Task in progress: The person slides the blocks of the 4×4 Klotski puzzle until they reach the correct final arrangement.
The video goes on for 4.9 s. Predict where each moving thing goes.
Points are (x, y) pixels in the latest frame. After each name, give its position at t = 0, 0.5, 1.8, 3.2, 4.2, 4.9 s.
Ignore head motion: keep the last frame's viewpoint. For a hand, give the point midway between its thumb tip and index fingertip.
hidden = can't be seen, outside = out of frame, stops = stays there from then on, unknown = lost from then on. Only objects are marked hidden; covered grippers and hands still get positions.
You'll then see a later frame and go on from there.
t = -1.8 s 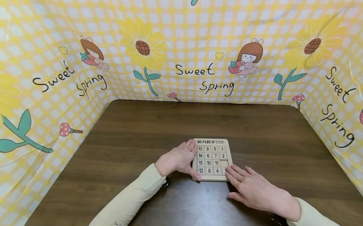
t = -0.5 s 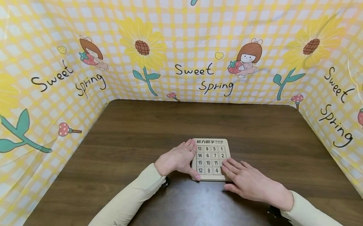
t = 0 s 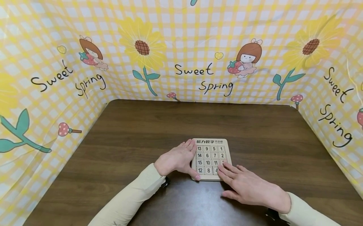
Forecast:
wooden tile number 12: (200, 170) (200, 170) (200, 170) (201, 170) (208, 170) hidden
right hand: (213, 181) (219, 179) (206, 179) (197, 178) (202, 174) (198, 170)

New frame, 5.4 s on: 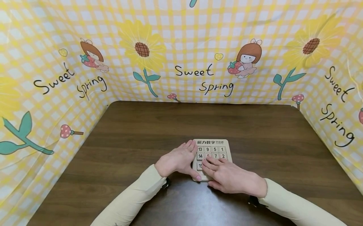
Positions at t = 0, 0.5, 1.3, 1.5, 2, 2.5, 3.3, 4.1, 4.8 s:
right hand: (199, 174) (200, 178) (201, 168) (200, 166) (198, 164) (198, 170) (197, 168) (195, 160) (194, 166)

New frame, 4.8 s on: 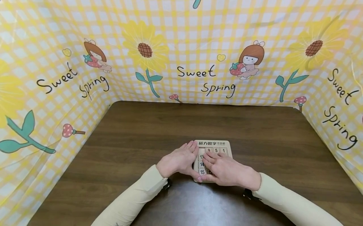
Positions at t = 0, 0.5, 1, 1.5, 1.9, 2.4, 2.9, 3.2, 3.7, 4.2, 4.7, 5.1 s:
wooden tile number 9: (209, 150) (209, 150) (209, 150) (204, 150) stops
right hand: (196, 167) (199, 163) (203, 159) (198, 159) (196, 159) (196, 159) (205, 156) (210, 158) (208, 159) (205, 159) unknown

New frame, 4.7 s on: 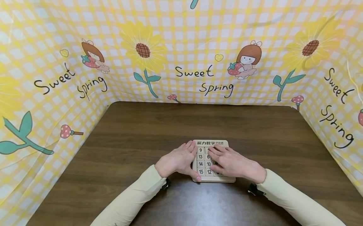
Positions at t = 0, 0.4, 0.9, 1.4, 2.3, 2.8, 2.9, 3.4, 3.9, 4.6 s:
wooden tile number 1: hidden hidden (222, 150) (222, 150) (217, 150) stops

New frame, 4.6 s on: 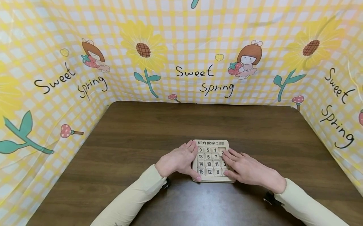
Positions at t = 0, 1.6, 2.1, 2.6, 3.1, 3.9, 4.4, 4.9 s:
wooden tile number 3: (225, 164) (225, 164) (224, 161) (223, 157) stops
wooden tile number 4: (226, 172) (226, 172) (226, 172) (226, 172) (226, 172) (226, 171) (225, 170) (224, 164)
right hand: (217, 162) (219, 174) (218, 171) (217, 166) (219, 173) (221, 187) (220, 183) (220, 176)

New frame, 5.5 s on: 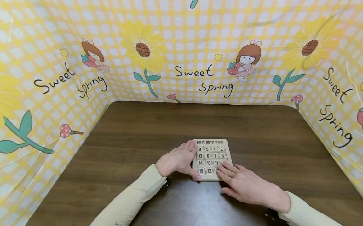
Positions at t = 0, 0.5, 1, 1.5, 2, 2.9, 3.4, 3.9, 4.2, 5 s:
wooden tile number 12: (209, 171) (209, 171) (209, 171) (209, 171) (210, 170) (218, 171) hidden hidden hidden hidden
wooden tile number 15: (201, 171) (201, 171) (201, 171) (201, 171) (201, 171) (201, 171) (201, 171) (201, 170) (203, 170) (209, 170)
right hand: (213, 179) (217, 179) (218, 178) (208, 180) (205, 181) (212, 179) (202, 177) (197, 178) (199, 178) (206, 174)

